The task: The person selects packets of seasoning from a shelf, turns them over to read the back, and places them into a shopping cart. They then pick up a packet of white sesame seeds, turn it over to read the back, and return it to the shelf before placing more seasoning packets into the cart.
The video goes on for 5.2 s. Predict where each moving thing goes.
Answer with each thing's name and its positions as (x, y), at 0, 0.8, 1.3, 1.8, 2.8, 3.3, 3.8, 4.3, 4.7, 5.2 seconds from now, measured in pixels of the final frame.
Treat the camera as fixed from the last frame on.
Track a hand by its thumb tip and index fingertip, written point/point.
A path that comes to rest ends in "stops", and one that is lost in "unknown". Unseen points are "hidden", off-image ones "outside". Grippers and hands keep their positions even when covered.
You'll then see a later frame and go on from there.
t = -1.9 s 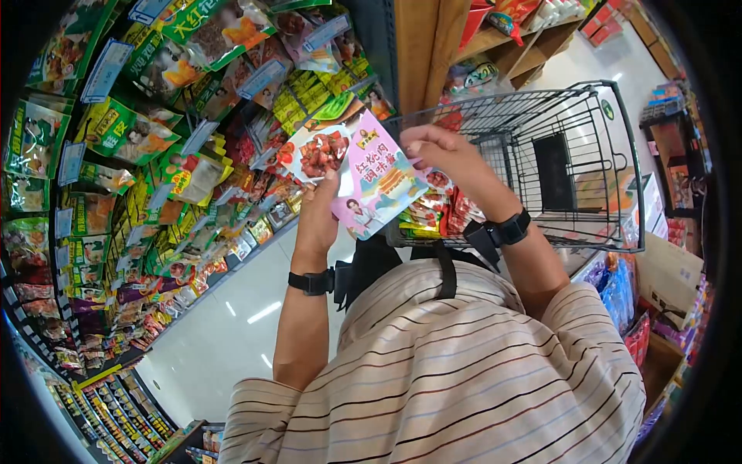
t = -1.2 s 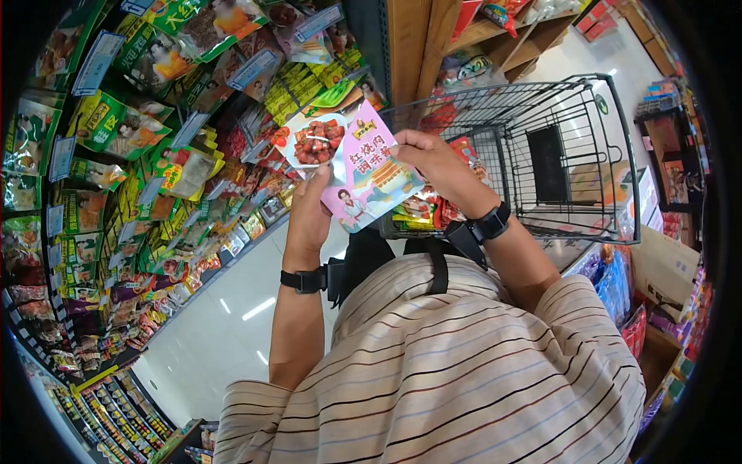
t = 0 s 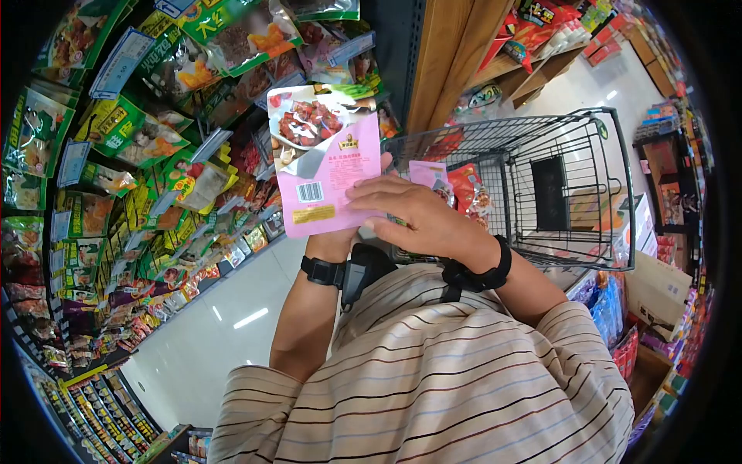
pink braised pork seasoning packet: (326, 160) (354, 160) (317, 124) (312, 119) (351, 141) (339, 98) (341, 76) (343, 77) (329, 65) (334, 59)
left hand: (326, 162)/(356, 141) (355, 166)/(382, 146) (307, 127)/(351, 115) (305, 125)/(338, 117) (317, 119)/(336, 119) (319, 74)/(325, 78) (316, 58)/(326, 60) (320, 59)/(325, 66) (311, 39)/(310, 45) (327, 88)/(314, 77)
right hand: (376, 227)/(355, 206) (415, 221)/(398, 211) (365, 181)/(352, 172) (339, 166)/(335, 156) (361, 112)/(357, 118) (421, 148)/(417, 145) (409, 136)/(403, 132) (409, 140)/(405, 138) (419, 152)/(414, 152) (451, 179)/(444, 178)

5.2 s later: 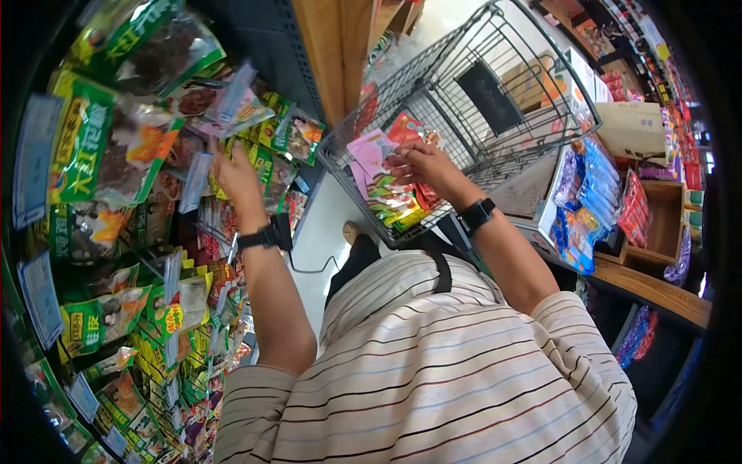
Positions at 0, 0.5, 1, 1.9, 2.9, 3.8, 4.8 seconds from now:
pink braised pork seasoning packet: (379, 164) (379, 164) (382, 164) (381, 162) (363, 156) (307, 162) (293, 164)
left hand: (235, 141)/(214, 138) (302, 218)/(294, 210) (334, 228)/(329, 224) (332, 246)/(328, 242) (358, 193)/(352, 159) (269, 176)/(280, 167) (272, 192)/(281, 176)
right hand: (406, 152)/(396, 153) (414, 159)/(410, 161) (410, 163)/(406, 168) (406, 162)/(403, 166) (446, 149)/(408, 140) (355, 151)/(350, 154) (337, 151)/(334, 151)

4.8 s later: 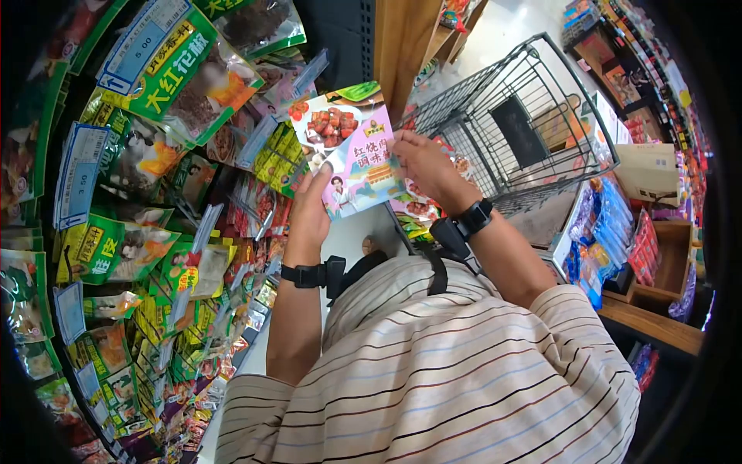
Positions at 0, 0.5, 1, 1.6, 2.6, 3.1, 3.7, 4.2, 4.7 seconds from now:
pink braised pork seasoning packet: (345, 150) (326, 144) (309, 114) (303, 107) (283, 93) stops
pink braised pork seasoning packet: (414, 205) (414, 205) (414, 205) (414, 205) (414, 205) (414, 205) (407, 183) (438, 186) (395, 173)
left hand: (325, 167)/(333, 158) (313, 154)/(320, 153) (294, 126)/(302, 128) (289, 117)/(295, 125) (300, 172)/(282, 164) (334, 198)/(325, 193) (368, 208)/(365, 206) (424, 219)/(410, 177) (391, 181)/(394, 174)
right hand: (388, 143)/(386, 143) (375, 141)/(368, 139) (396, 145)/(388, 146) (396, 146)/(390, 147) (448, 150)/(443, 153) (435, 202)/(437, 199) (428, 185)/(426, 188) (466, 167)/(450, 166) (459, 146)/(442, 150)

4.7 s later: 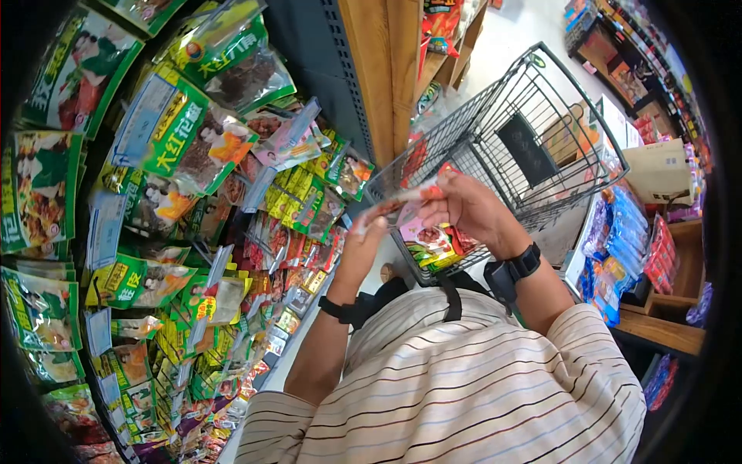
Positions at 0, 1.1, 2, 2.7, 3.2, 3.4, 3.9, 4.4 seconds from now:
pink braised pork seasoning packet: (394, 209) (355, 191) (356, 200) (349, 201) (325, 186) (317, 171) (308, 157) (295, 150)
left hand: (385, 219)/(389, 211) (329, 216)/(334, 203) (326, 219)/(332, 203) (318, 219)/(326, 207) (297, 200)/(304, 189) (291, 188)/(300, 179) (284, 171)/(295, 166) (273, 167)/(277, 163)
right hand: (443, 184)/(428, 189) (388, 189)/(377, 190) (387, 196)/(375, 198) (379, 198)/(367, 195) (386, 197)/(376, 193) (392, 199)/(383, 198) (396, 199)/(388, 200) (398, 201)/(389, 201)

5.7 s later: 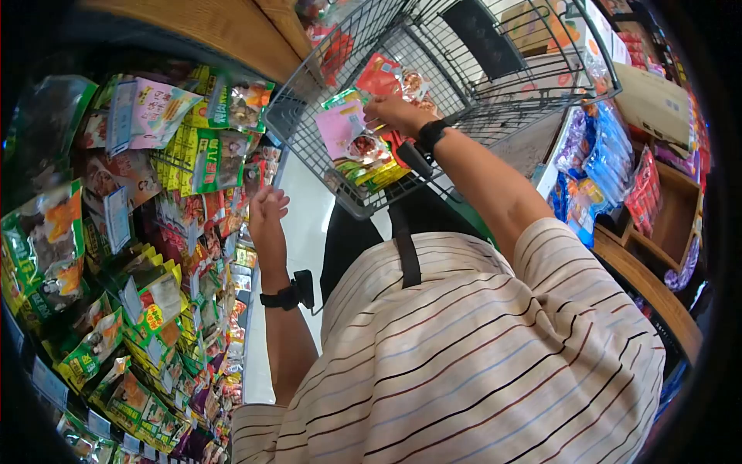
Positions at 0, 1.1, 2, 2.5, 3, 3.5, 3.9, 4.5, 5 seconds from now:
pink braised pork seasoning packet: (351, 137) (351, 137) (337, 133) (289, 176) (232, 182) (238, 164) (232, 164) (216, 191) (218, 182)
left hand: (269, 196)/(271, 187) (288, 205)/(291, 201) (314, 195)/(276, 159) (274, 212)/(272, 180) (196, 216)/(207, 186) (194, 216)/(207, 192) (195, 220)/(204, 193) (191, 200)/(230, 162) (179, 214)/(211, 182)
right hand: (364, 111)/(363, 116) (367, 153)/(373, 156) (360, 121)/(341, 121) (314, 174)/(291, 176) (264, 198)/(262, 180) (267, 182)/(260, 170) (258, 182)/(252, 172) (225, 308)/(213, 277) (245, 196)/(255, 193)

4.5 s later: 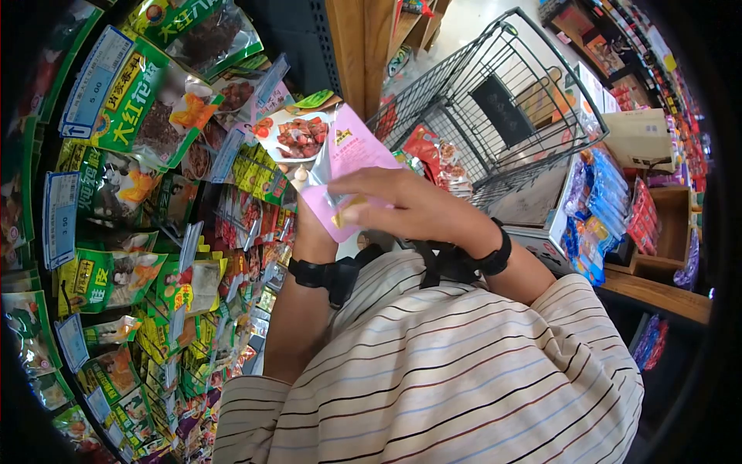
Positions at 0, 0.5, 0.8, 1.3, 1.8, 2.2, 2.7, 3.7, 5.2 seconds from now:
pink braised pork seasoning packet: (328, 162) (330, 158) (332, 154) (332, 155) (329, 156) (324, 157) (315, 152) (299, 156) (256, 107)
left hand: (307, 162)/(341, 148) (296, 165)/(338, 145) (292, 154)/(337, 136) (291, 153)/(332, 137) (288, 153)/(329, 133) (292, 151)/(334, 135) (299, 153)/(325, 141) (278, 165)/(285, 158) (242, 135)/(239, 141)
right hand: (353, 206)/(342, 190) (382, 143)/(380, 151) (380, 136)/(384, 145) (380, 135)/(382, 146) (394, 125)/(388, 133) (377, 131)/(368, 139) (332, 167)/(335, 141) (352, 128)/(341, 138) (416, 132)/(403, 139)

